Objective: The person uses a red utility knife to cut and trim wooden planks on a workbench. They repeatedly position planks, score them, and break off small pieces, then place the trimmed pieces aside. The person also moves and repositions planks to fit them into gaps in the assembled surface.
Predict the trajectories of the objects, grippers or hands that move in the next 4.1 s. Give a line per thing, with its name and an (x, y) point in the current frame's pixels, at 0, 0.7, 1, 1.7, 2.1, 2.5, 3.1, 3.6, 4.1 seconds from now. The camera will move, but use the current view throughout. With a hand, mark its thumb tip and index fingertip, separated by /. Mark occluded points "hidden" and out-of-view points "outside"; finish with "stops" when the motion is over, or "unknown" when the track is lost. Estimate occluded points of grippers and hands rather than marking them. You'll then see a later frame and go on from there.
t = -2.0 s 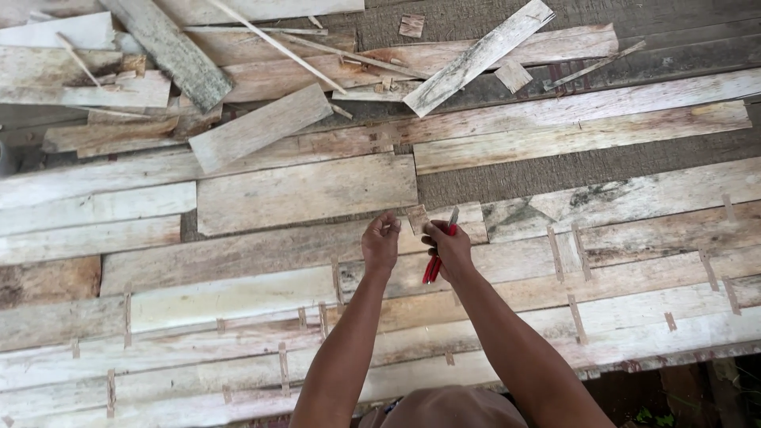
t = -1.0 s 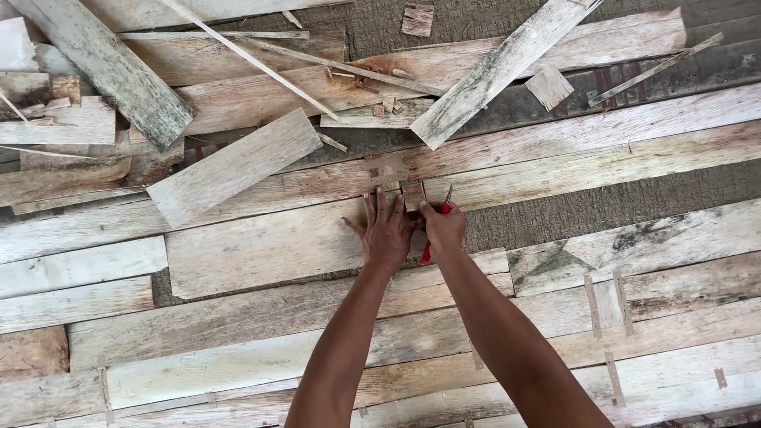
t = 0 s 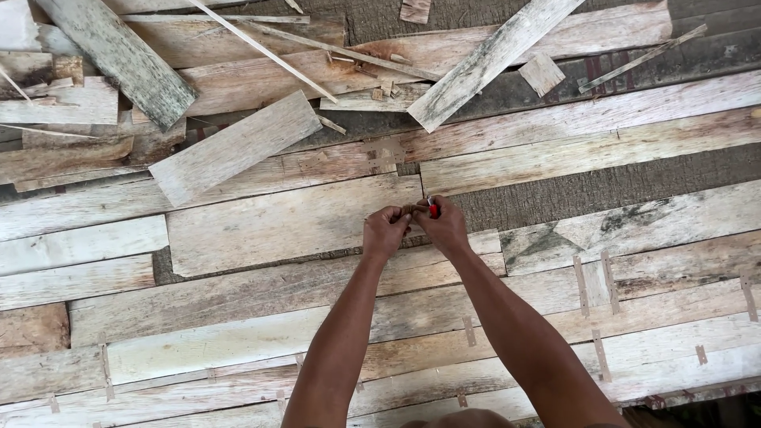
red utility knife: (433, 209) (431, 211) (430, 211) (482, 210) (453, 176) (441, 169) (431, 166) (433, 164) (429, 157)
small square wood piece: (411, 210) (415, 211) (414, 213) (489, 165) (483, 154) stops
narrow brown wood chip: hidden hidden hidden (404, 209) (408, 166) stops
left hand: (410, 216)/(411, 216) (411, 218)/(411, 218) (409, 217)/(408, 217) (402, 209)/(405, 201) (401, 170)/(403, 166) (405, 175)/(407, 173) (401, 173)/(404, 164) (415, 187)/(404, 161) (416, 191)/(408, 163)
right hand: (414, 212)/(418, 206) (416, 215)/(418, 210) (418, 215)/(420, 210) (498, 173)/(490, 180) (436, 173)/(440, 164) (424, 171)/(431, 163) (422, 169)/(426, 169) (420, 168)/(429, 165) (417, 165)/(430, 164)

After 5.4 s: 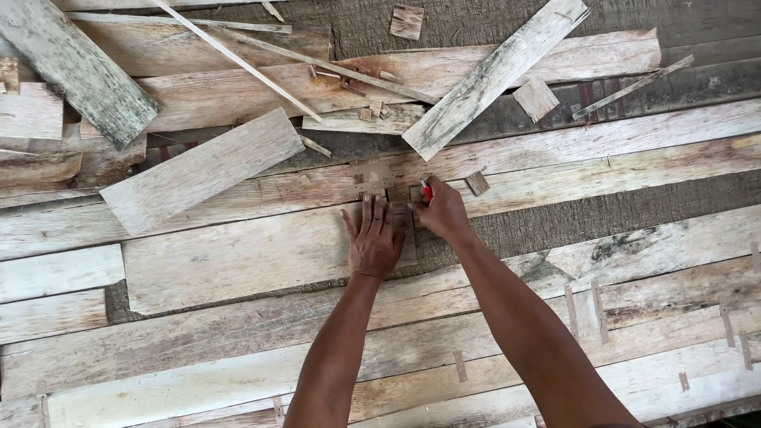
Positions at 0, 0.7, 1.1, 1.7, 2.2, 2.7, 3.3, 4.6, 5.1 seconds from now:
red utility knife: (427, 191) (416, 204) (413, 206) (416, 209) (472, 190) (458, 192) (426, 203) (435, 199) (436, 195)
small square wood piece: (477, 183) (477, 183) (477, 183) (477, 183) (473, 179) (450, 190) (404, 201) (417, 205) (415, 199)
left hand: (404, 227)/(392, 203) (405, 225)/(395, 197) (404, 226)/(396, 197) (404, 228)/(398, 197) (400, 222)/(383, 189) (397, 221)/(377, 190) (396, 221)/(395, 203) (406, 223)/(393, 189) (408, 222)/(390, 190)
right hand: (410, 208)/(421, 197) (410, 209)/(415, 199) (409, 212)/(412, 199) (414, 212)/(410, 196) (460, 195)/(461, 177) (446, 196)/(446, 188) (418, 213)/(424, 199) (421, 209)/(425, 201) (420, 204)/(424, 198)

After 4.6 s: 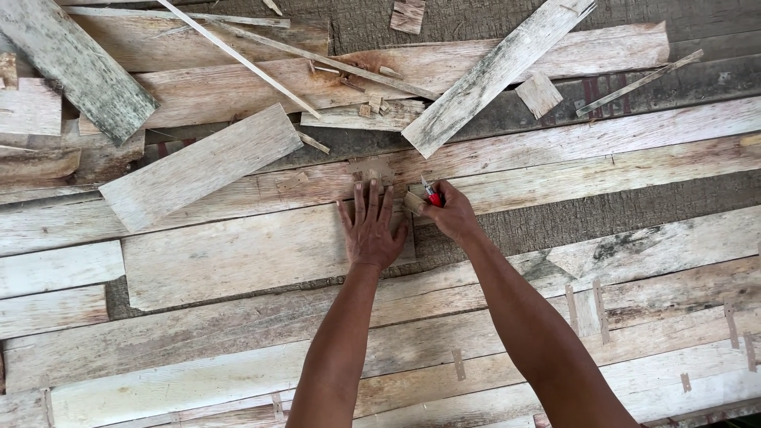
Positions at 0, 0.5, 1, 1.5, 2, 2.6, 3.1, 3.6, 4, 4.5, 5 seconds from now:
red utility knife: (434, 196) (435, 191) (429, 154) (424, 148) (420, 176) (423, 190) stops
small square wood piece: (415, 202) (413, 195) (393, 129) (385, 112) stops
right hand: (420, 206)/(424, 198) (419, 201)/(423, 194) (404, 136)/(408, 128) (408, 131)/(408, 122) (411, 184)/(413, 178) (411, 200)/(410, 194) stops

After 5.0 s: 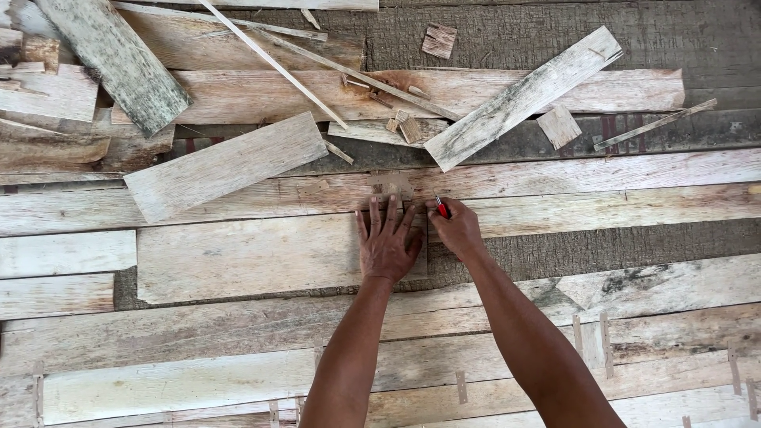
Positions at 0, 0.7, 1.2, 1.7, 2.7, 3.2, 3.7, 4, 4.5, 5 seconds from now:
red utility knife: (442, 209) (446, 185) (430, 142) (444, 214) (443, 215) (442, 215) (442, 219) (431, 213) (441, 199) (448, 211)
small square wood piece: (409, 130) (409, 130) (407, 139) (414, 212) (412, 214) (412, 213) (413, 215) (412, 223) stops
narrow brown wood chip: (419, 208) (414, 206) (414, 206) hidden hidden hidden hidden (412, 205) (418, 199) (426, 133)
left hand: (421, 233)/(411, 203) (421, 236)/(403, 198) (417, 236)/(393, 198) (416, 234)/(404, 218) (415, 235)/(404, 220) (414, 236)/(404, 220) (412, 236)/(406, 224) (419, 237)/(405, 211) (412, 231)/(404, 219) (401, 229)/(407, 217)
right hand: (431, 217)/(426, 207) (429, 187)/(436, 184) (408, 141)/(413, 140) (424, 219)/(436, 218) (428, 221)/(437, 218) (427, 220)/(437, 218) (423, 227)/(434, 219) (420, 217)/(422, 199) (426, 209)/(430, 203) (433, 214)/(436, 209)

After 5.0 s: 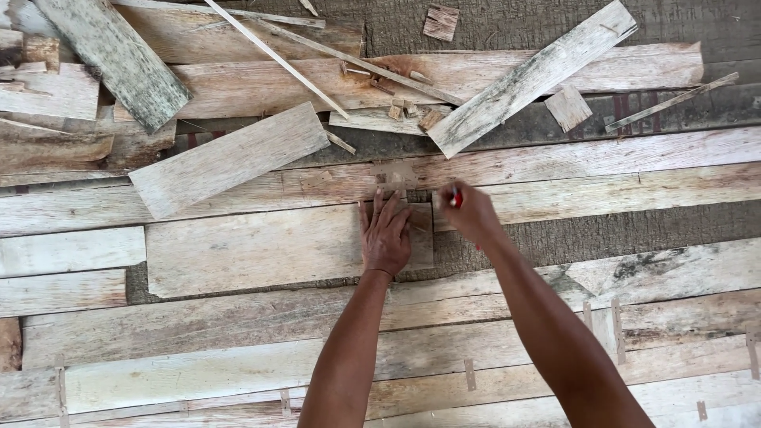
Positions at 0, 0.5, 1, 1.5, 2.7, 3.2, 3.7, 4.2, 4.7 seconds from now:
red utility knife: (454, 200) (449, 257) (422, 231) (412, 224) (415, 228) (416, 229) (420, 234) (421, 234) (446, 244)
left hand: (407, 220)/(412, 208) (423, 224)/(406, 211) (413, 225)/(405, 210) stops
right hand: (439, 204)/(441, 199) (423, 240)/(437, 233) (426, 238)/(423, 228) (417, 239)/(420, 226) (422, 244)/(426, 227) (423, 247)/(427, 230) (426, 251)/(431, 233) (427, 254)/(434, 236) (436, 244)/(442, 247)

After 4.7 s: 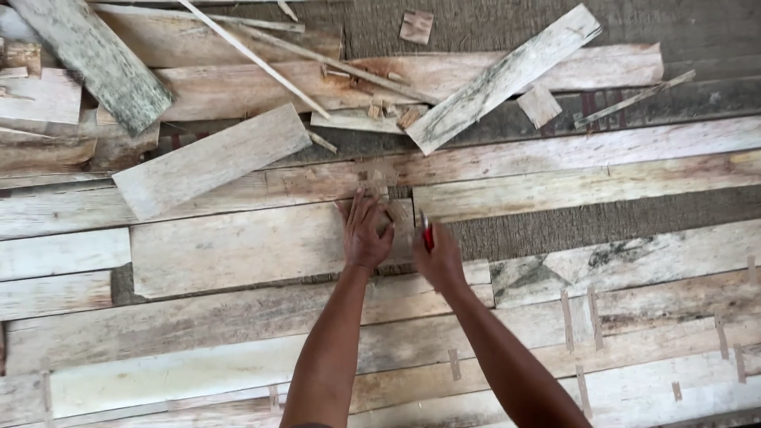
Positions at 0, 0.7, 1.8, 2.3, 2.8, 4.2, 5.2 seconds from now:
red utility knife: (427, 235) (438, 244) (435, 240) (424, 191) (410, 195) (421, 186) (418, 132)
small square wood piece: (396, 215) (410, 231) (383, 219) (375, 178) (392, 190) (403, 188) (399, 188)
left hand: (391, 221)/(386, 205) (403, 224)/(409, 228) (376, 213)/(382, 216) (377, 185)/(376, 173) (396, 194)/(388, 186) (395, 192)/(389, 188) (385, 141)/(382, 129)
right hand: (417, 235)/(423, 239) (417, 226)/(419, 229) (419, 221)/(418, 220) (414, 194)/(416, 189) (409, 201)/(407, 197) (419, 198)/(420, 193) (417, 134)/(407, 126)

